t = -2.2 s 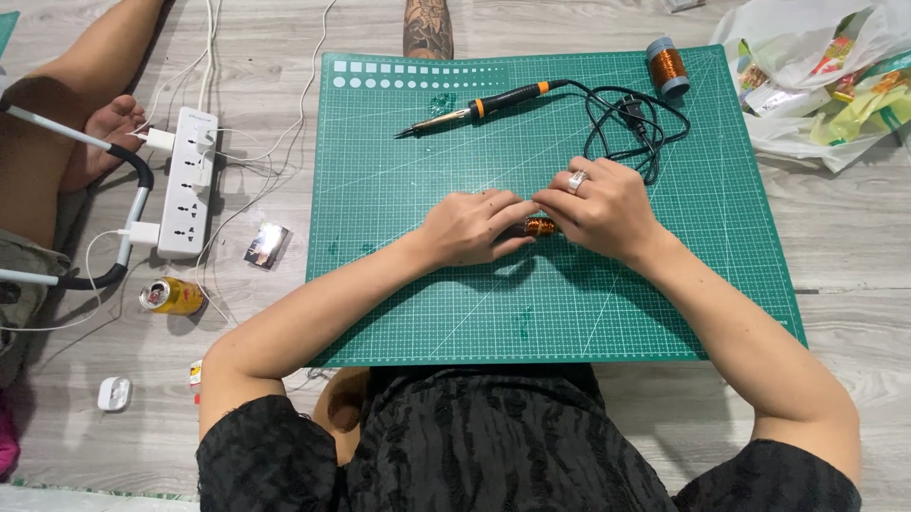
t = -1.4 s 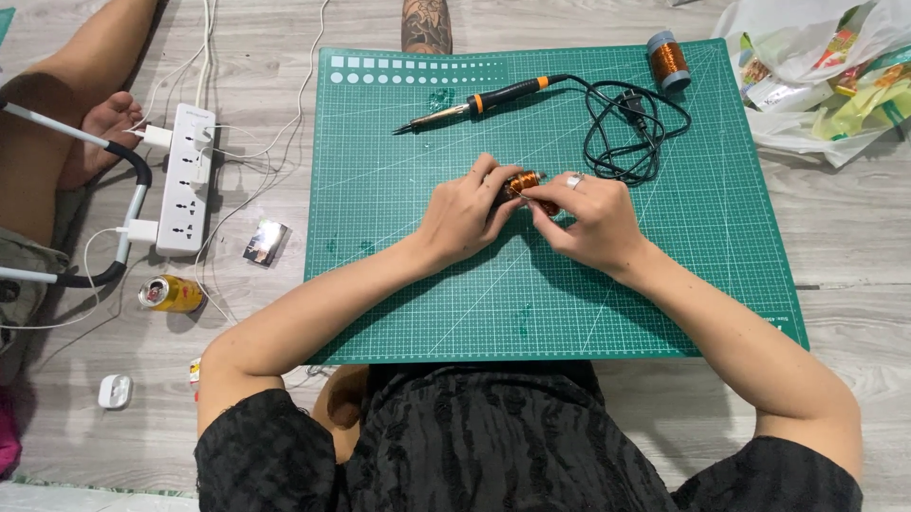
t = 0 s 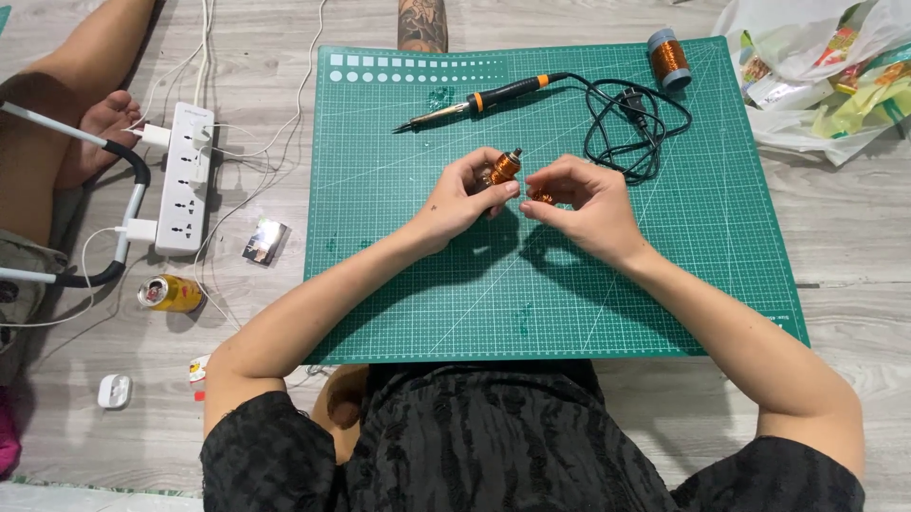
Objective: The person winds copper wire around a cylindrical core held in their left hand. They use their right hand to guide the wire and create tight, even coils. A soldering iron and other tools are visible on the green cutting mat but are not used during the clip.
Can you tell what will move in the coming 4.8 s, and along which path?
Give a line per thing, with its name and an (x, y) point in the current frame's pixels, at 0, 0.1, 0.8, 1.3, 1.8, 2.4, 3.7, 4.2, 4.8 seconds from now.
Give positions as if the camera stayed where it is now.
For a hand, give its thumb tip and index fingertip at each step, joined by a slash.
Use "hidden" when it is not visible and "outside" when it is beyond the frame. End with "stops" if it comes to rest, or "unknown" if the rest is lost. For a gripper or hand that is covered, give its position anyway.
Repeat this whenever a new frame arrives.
dark screwdriver wound with copper wire: (492, 176) (491, 177) (487, 174) (487, 175) (475, 166) (474, 165) (483, 190) (490, 196) (490, 192)
small copper wire bobbin: (544, 201) (543, 199) (534, 192) (527, 188) (545, 183) (544, 192) (550, 189) (562, 202) (552, 205)
left hand: (515, 187)/(516, 170) (514, 186)/(515, 169) (507, 177)/(508, 166) (511, 181)/(509, 162) (495, 167)/(490, 149) (497, 171)/(488, 151) (514, 193)/(508, 172) (520, 200)/(517, 179) (520, 194)/(512, 171)
right hand: (524, 206)/(528, 183) (524, 210)/(533, 187) (527, 203)/(527, 177) (532, 197)/(526, 176) (537, 191)/(538, 171) (533, 193)/(529, 186) (535, 185)/(530, 169) (535, 195)/(532, 199) (538, 185)/(534, 190)

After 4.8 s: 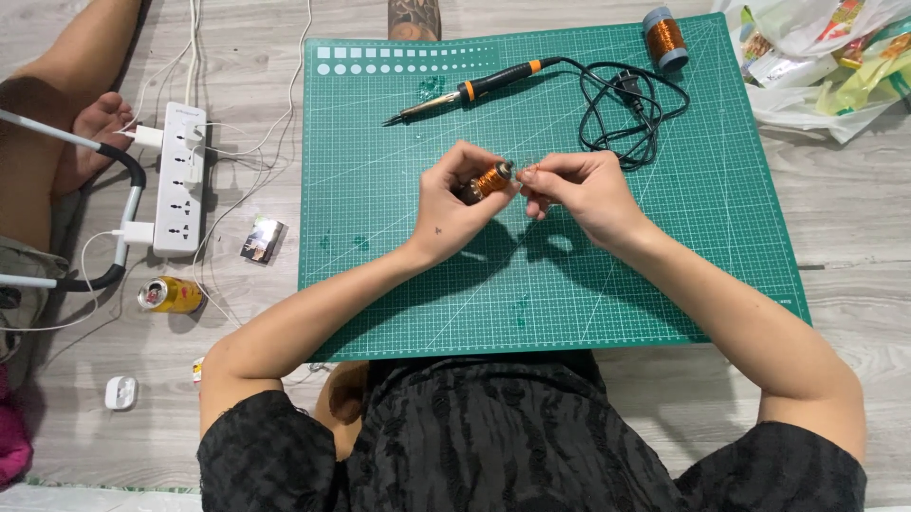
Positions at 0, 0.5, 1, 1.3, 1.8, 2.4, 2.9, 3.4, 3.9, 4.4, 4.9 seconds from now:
dark screwdriver wound with copper wire: (480, 186) (442, 151) (419, 135) (422, 133) (384, 112) (466, 176) (480, 187) (478, 184) (480, 185) (485, 184) (492, 193)
small copper wire bobbin: (542, 198) (569, 179) (594, 162) (608, 142) (624, 131) (573, 169) (573, 179) (585, 185) (600, 192) stops
left hand: (510, 187)/(501, 165) (472, 141)/(457, 126) (448, 125)/(434, 110) (446, 124)/(437, 111) (408, 100)/(393, 86) (483, 186)/(487, 162) (493, 196)/(500, 172) (501, 195)/(497, 171) (501, 193)/(496, 170) (501, 189)/(495, 171) (506, 200)/(507, 175)
right hand: (528, 177)/(524, 183) (551, 177)/(546, 185) (577, 145)/(574, 150) (585, 137)/(582, 126) (592, 122)/(589, 112) (560, 160)/(556, 153) (563, 168)/(564, 156) (546, 174)/(534, 134) (527, 189)/(514, 184) (523, 204)/(526, 179) (524, 209)/(515, 216)

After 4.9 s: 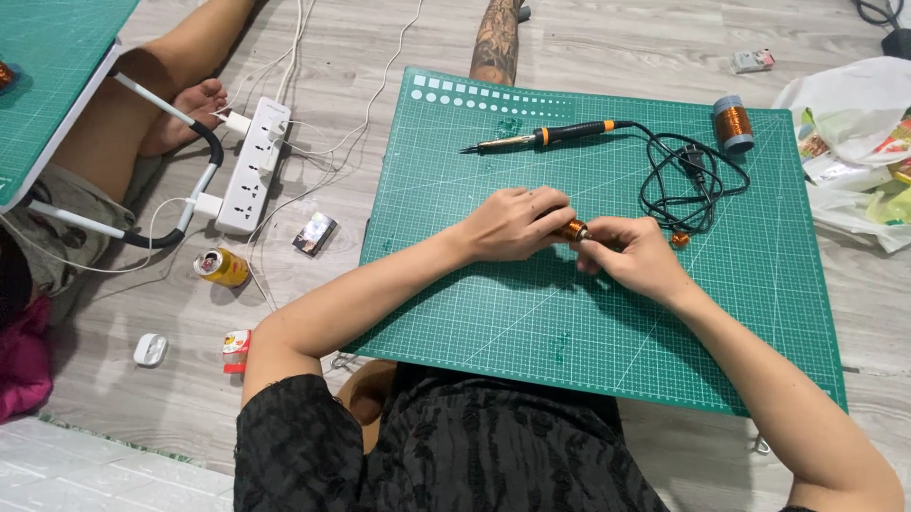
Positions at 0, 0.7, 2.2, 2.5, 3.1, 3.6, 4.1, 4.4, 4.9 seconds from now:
dark screwdriver wound with copper wire: (557, 225) (565, 239) (568, 248) (561, 225) (572, 242) (570, 248) (568, 242) (560, 231) (559, 224)
left hand: (567, 233)/(574, 210) (573, 247)/(576, 231) (576, 261)/(582, 244) (570, 233)/(578, 206) (573, 259)/(585, 238) (573, 261)/(580, 247) (575, 252)/(575, 233) (570, 232)/(571, 214) (572, 225)/(565, 213)
right hand: (584, 245)/(574, 250) (595, 223)/(599, 223) (596, 216)/(600, 219) (581, 234)/(583, 237) (595, 230)/(586, 232) (593, 223)/(590, 223) (592, 220)/(597, 218) (582, 231)/(583, 229) (585, 229)/(579, 212)

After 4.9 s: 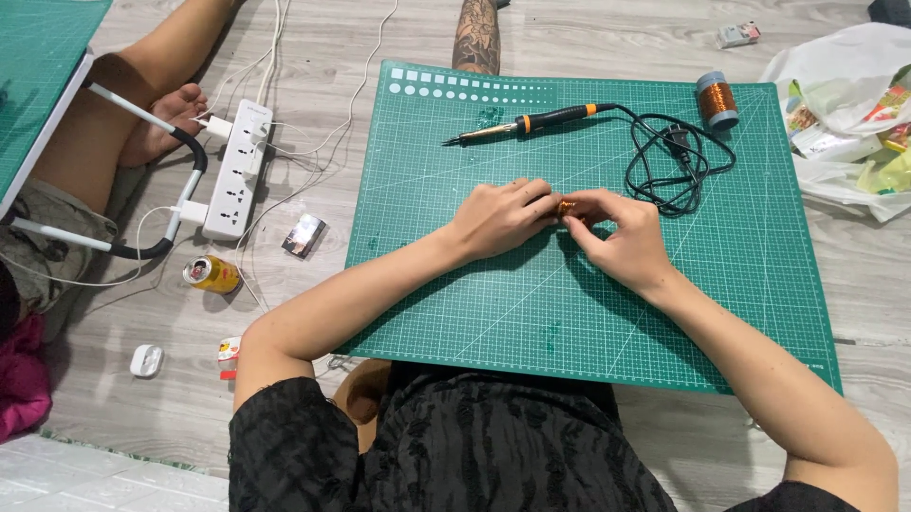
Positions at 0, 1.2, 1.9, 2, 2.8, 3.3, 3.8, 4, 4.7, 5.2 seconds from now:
dark screwdriver wound with copper wire: (545, 212) (551, 215) (524, 179) (523, 179) (526, 188) (525, 191) (520, 186) (520, 184) (518, 186) (511, 182)
left hand: (558, 212)/(550, 201) (563, 221)/(566, 203) (542, 175)/(543, 191) (545, 175)/(541, 193) (555, 196)/(551, 190) (560, 223)/(550, 194) (555, 202)/(543, 187) (555, 198)/(542, 186) (549, 196)/(540, 188) (545, 192)/(535, 182)
right hand: (570, 216)/(563, 199) (589, 196)/(602, 195) (582, 201)/(601, 196) (583, 200)/(604, 193) (580, 209)/(588, 198) (579, 213)/(575, 209) (571, 215)/(582, 202) (572, 212)/(580, 201) (570, 214)/(583, 192) (571, 224)/(574, 196)

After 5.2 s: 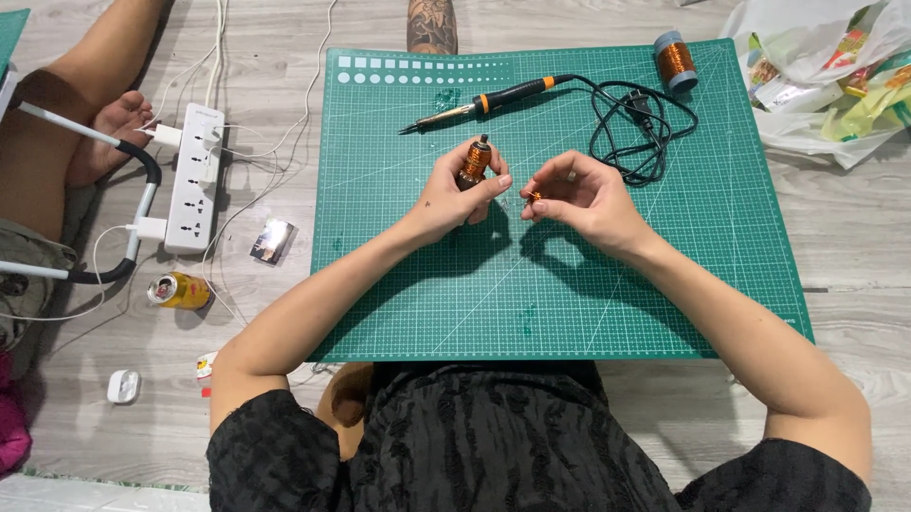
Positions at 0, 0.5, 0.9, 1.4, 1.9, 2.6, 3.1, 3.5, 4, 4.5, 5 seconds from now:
dark screwdriver wound with copper wire: (471, 169) (463, 166) (439, 153) (409, 140) (392, 133) (391, 135) (392, 133) (456, 159) (477, 178) (496, 198) (518, 247)
small copper wire bobbin: (534, 198) (550, 191) (568, 173) (592, 149) (605, 138) (584, 158) (593, 171) (616, 199) (650, 240) hidden hidden
left hand: (507, 177)/(496, 167) (500, 170)/(487, 164) (469, 143)/(456, 147) (438, 120)/(425, 127) (416, 106)/(405, 115) (412, 105)/(402, 116) (419, 104)/(405, 115) (496, 160)/(478, 156) (525, 188)/(502, 179) (535, 210)/(526, 189) (531, 257)/(530, 227)
right hand: (536, 207)/(537, 179) (544, 181)/(551, 168) (557, 171)/(556, 164) (578, 149)/(587, 135) (590, 135)/(599, 118) (583, 154)/(579, 143) (580, 168)/(582, 161) (569, 178)/(546, 154) (531, 217)/(525, 201) (549, 197)/(533, 196) (543, 195)/(541, 195)

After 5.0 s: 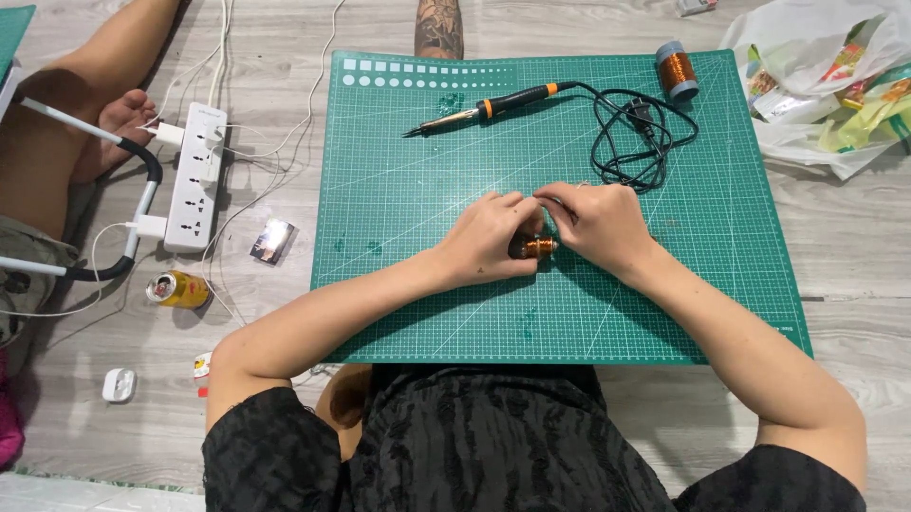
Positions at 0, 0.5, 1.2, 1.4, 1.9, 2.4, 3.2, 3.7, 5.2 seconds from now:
dark screwdriver wound with copper wire: (521, 247) (518, 239) (512, 219) (510, 209) (500, 190) (507, 199) (531, 232) (525, 205) (542, 220)
left hand: (533, 258)/(533, 228) (525, 248)/(527, 217) (526, 228)/(517, 207) (523, 220)/(516, 196) (521, 202)/(510, 175) (526, 202)/(524, 181) (546, 240)/(547, 219) (540, 215)/(537, 186) (551, 232)/(556, 206)
right hand: (547, 196)/(544, 196) (548, 197)/(552, 199) (530, 220)/(531, 222) (532, 215)/(533, 219) (551, 198)/(539, 202) (558, 203)/(552, 211) (567, 183)/(564, 188) (549, 207)/(556, 214) (561, 197)/(566, 199)

